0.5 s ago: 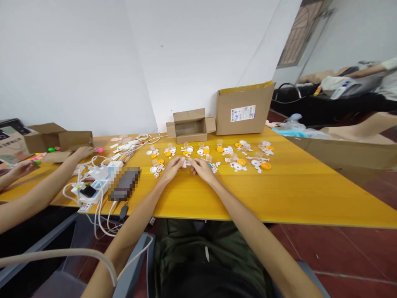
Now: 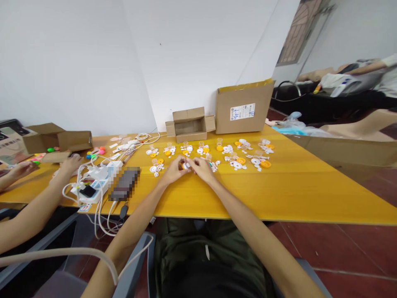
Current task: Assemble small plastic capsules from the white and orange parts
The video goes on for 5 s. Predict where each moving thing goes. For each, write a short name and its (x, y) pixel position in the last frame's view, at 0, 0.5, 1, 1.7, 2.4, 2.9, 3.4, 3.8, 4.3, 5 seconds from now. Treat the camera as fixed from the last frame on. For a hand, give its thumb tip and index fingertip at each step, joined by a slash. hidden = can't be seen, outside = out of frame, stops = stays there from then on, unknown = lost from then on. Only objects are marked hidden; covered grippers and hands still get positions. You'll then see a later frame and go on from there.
clear capsule with orange lid and white parts: (185, 166) (184, 160) (185, 159) (184, 162) (185, 163) (185, 164) (185, 163) (185, 163) (186, 164) (194, 163)
left hand: (193, 171)/(187, 165) (190, 164)/(187, 158) (190, 162)/(188, 153) (189, 167)/(186, 160) (189, 166)/(186, 163) (189, 167)/(188, 164) (189, 167)/(188, 162) (191, 168)/(189, 164) (189, 166)/(189, 163) (194, 175)/(190, 161)
right hand: (184, 160)/(190, 169) (187, 155)/(187, 164) (186, 158)/(186, 158) (184, 160)/(184, 163) (184, 161)/(184, 166) (184, 161)/(184, 164) (185, 159)/(185, 165) (184, 160)/(186, 162) (185, 161)/(185, 161) (190, 165)/(188, 160)

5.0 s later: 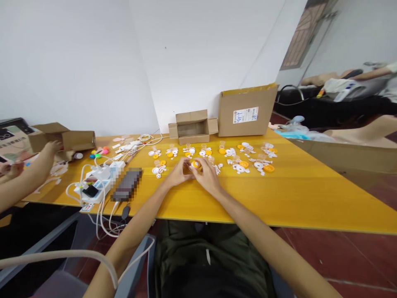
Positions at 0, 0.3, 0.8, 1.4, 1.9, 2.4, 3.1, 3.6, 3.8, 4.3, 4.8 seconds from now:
clear capsule with orange lid and white parts: (195, 165) (224, 182) hidden hidden (298, 177) stops
teal capsule lid: (210, 168) (210, 168) (210, 168) (210, 168) (210, 168) (207, 167) (193, 170) (196, 170) (197, 170) (198, 171) (194, 172)
clear plastic capsule cup: (211, 159) (211, 159) (211, 159) (211, 159) (211, 159) (200, 161) (186, 164) (190, 165) (190, 165) (193, 163) (194, 163)
bunch of small white plastic parts: (218, 169) (218, 169) (218, 169) (218, 169) (218, 169) hidden hidden hidden (199, 167) (203, 172) (202, 169)
left hand: (195, 177)/(191, 163) (195, 176)/(193, 167) (194, 175)/(194, 168) (194, 175)/(195, 171) (194, 174)/(194, 170) (195, 176)/(195, 165) (181, 171)/(188, 164) (183, 170)/(188, 167) (184, 171)/(188, 168) (190, 174)/(197, 169) (192, 174)/(192, 175)
right hand: (192, 167)/(190, 162) (222, 184)/(217, 180) unknown

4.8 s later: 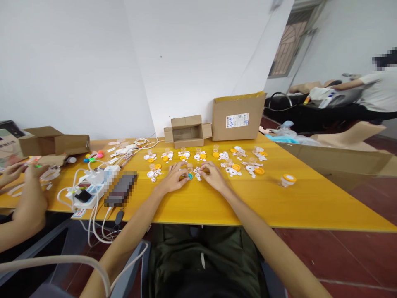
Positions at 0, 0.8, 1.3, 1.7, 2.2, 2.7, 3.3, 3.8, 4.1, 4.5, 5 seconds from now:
teal capsule lid: (190, 175) (188, 175) (188, 175) (188, 175) (187, 172) (198, 175) (197, 179) stops
left hand: (188, 178)/(188, 179) (183, 178)/(187, 173) (181, 177)/(187, 172) (190, 179)/(190, 173) (189, 174)/(187, 172) (198, 179)/(199, 173) (197, 183)/(202, 179) (186, 177)/(194, 166) (184, 178)/(192, 167) (181, 175)/(192, 165) (182, 172)/(193, 166)

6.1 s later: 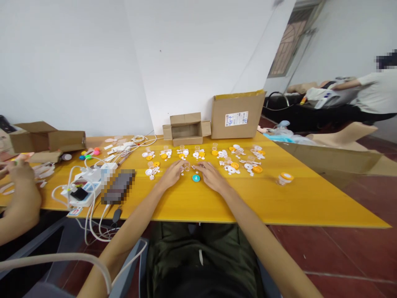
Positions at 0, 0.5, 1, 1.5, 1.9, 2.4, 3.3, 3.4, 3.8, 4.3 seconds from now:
left hand: (181, 169)/(190, 163) (181, 171)/(191, 164) (183, 169)/(191, 164) (179, 173)/(194, 168) (178, 174)/(193, 173) (180, 170)/(187, 164) (180, 169)/(190, 164) (180, 169)/(190, 163) (192, 177)/(194, 172) (191, 181)/(192, 177)

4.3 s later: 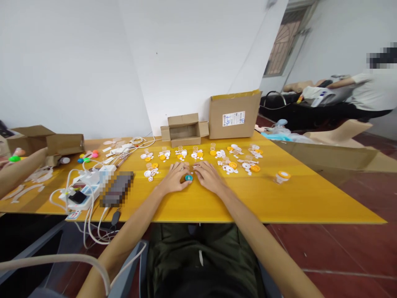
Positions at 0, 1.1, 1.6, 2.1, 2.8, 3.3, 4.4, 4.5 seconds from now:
left hand: (190, 182)/(191, 178) (184, 176)/(187, 173) (177, 178)/(182, 177) (186, 180)/(187, 177) (189, 181)/(190, 177) stops

